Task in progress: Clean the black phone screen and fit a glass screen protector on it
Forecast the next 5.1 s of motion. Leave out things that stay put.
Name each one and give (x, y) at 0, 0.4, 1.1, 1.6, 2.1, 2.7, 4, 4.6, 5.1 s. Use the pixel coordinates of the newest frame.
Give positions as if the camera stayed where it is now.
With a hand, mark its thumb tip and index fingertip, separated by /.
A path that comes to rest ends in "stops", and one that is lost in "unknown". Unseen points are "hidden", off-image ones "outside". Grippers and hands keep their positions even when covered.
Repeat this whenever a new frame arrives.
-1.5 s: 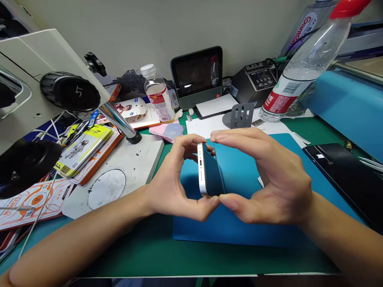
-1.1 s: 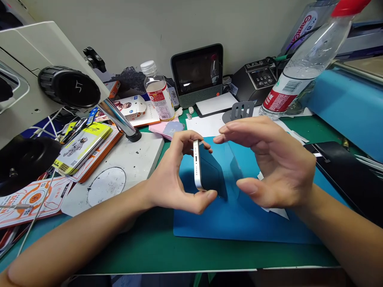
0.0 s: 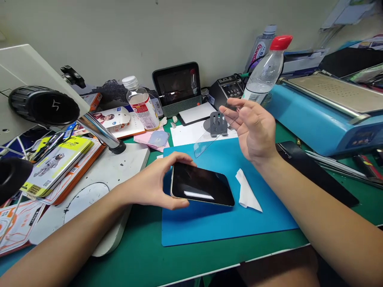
black-screen smartphone: (202, 185) (205, 190) (205, 192) stops
glass screen protector: (214, 137) (212, 139) (214, 159) stops
white cleaning wipe: (247, 193) (247, 193) (247, 193) (246, 193) (261, 193) (229, 186) (238, 191) (231, 191) (219, 199)
left hand: (188, 203)/(192, 165) (188, 211)/(195, 180) (189, 214)/(196, 179) (190, 215)/(197, 178) (193, 218)/(200, 181) (195, 222)/(201, 180) stops
right hand: (237, 109)/(232, 103) (228, 127)/(224, 103) (238, 166)/(230, 138) (240, 205)/(239, 184) (272, 191)/(267, 191) (244, 186)/(235, 183) (242, 184)/(235, 178) (242, 202)/(234, 199) (229, 209)/(218, 208)

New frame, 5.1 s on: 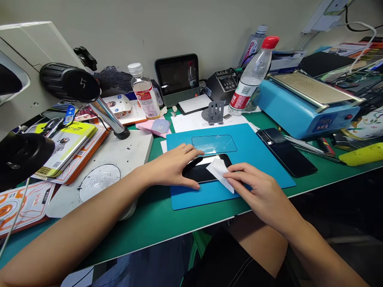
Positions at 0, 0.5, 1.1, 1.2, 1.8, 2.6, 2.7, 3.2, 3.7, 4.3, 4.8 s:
white cleaning wipe: (220, 171) (221, 172) (215, 161) (216, 156) (218, 155) (185, 164) (186, 168) (222, 171) (233, 184) (224, 159) (204, 153)
left hand: (201, 189)/(206, 157) (201, 189)/(206, 156) (201, 189)/(205, 157) (201, 189)/(206, 156) (203, 159)/(200, 146) (188, 136)/(192, 144) (189, 136)/(192, 145) (188, 137)/(191, 145) (187, 137)/(190, 149) (197, 195)/(204, 159) (199, 178)/(201, 151)
right hand: (229, 176)/(220, 178) (233, 179)/(221, 176) (206, 211)/(210, 162) (205, 203)/(210, 159) (184, 208)/(206, 160) (154, 245)/(177, 170) (158, 253)/(177, 174) (206, 224)/(217, 172) (221, 214)/(229, 171) (201, 196)/(216, 160) (173, 190)/(196, 156)

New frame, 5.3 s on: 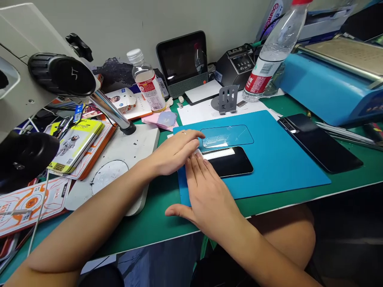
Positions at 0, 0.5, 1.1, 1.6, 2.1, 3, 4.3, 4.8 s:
white cleaning wipe: (196, 153) (208, 173) (245, 181) (210, 160) (202, 172) (238, 147) (194, 155) (238, 164)
left hand: (197, 138)/(205, 139) (201, 143)/(206, 145) (202, 147)/(205, 150) (192, 138)/(189, 149) (188, 141)/(189, 150) (192, 144)/(195, 152) (187, 127)/(196, 138) (205, 150)/(200, 152)
right hand: (161, 214)/(186, 158) (191, 230)/(206, 175) (238, 217)/(244, 170) (193, 217)/(207, 164) (193, 223)/(196, 173) (202, 177)/(227, 147) (171, 197)/(191, 157) (219, 208)/(230, 168)

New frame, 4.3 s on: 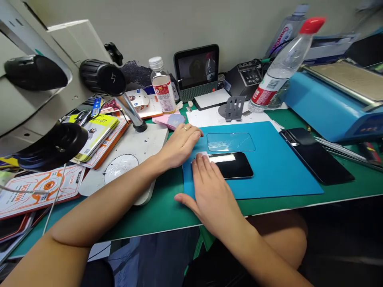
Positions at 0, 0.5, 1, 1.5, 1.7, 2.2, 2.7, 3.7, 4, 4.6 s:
white cleaning wipe: (201, 156) (246, 167) (237, 156) (210, 168) (230, 166) (253, 177) (242, 154) (209, 166) (235, 174) (277, 170)
left hand: (199, 130)/(204, 141) (213, 152)/(207, 154) (218, 178)/(219, 156) (213, 162)/(219, 153) (218, 179)/(213, 155) (211, 186)/(210, 159) (211, 185)/(210, 159) (211, 192)/(214, 156) (218, 188)/(213, 157) (220, 181)/(211, 157)
right hand: (178, 193)/(199, 158) (222, 207)/(234, 172) (203, 202)/(222, 162) (200, 210)/(205, 176) (221, 211)/(222, 178) (244, 206)/(247, 175) (217, 187)/(230, 159) (215, 190)/(199, 176) (236, 188)/(224, 181) (265, 164)/(260, 144)

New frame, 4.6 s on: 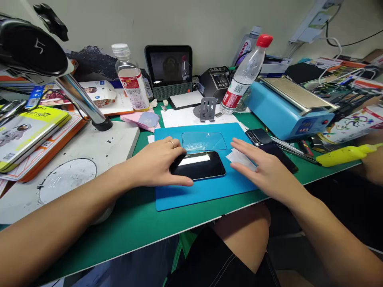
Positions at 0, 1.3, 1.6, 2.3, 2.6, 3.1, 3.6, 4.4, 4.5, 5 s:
glass screen protector: (203, 141) (210, 135) (226, 135) (183, 130) (183, 134) (198, 143) (198, 153) (200, 162) stops
left hand: (191, 180)/(183, 156) (183, 136)/(173, 148) (189, 143)/(180, 149) (196, 166)/(196, 128) (194, 161)/(194, 133) (188, 160)/(188, 133) (189, 166)/(188, 140) (185, 181)/(186, 153) (184, 184)/(185, 154) (179, 186)/(181, 157)
right hand: (231, 158)/(227, 140) (222, 146)/(217, 123) (224, 140)/(227, 119) (196, 160)/(194, 140) (197, 169)/(199, 139) (217, 160)/(222, 131) (213, 165)/(215, 145) (217, 172)/(212, 143) stops

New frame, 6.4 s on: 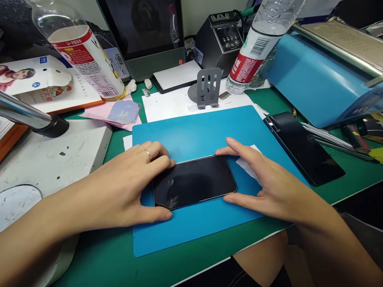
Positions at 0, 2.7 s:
right hand: (225, 193)/(225, 137) (232, 190)/(223, 146)

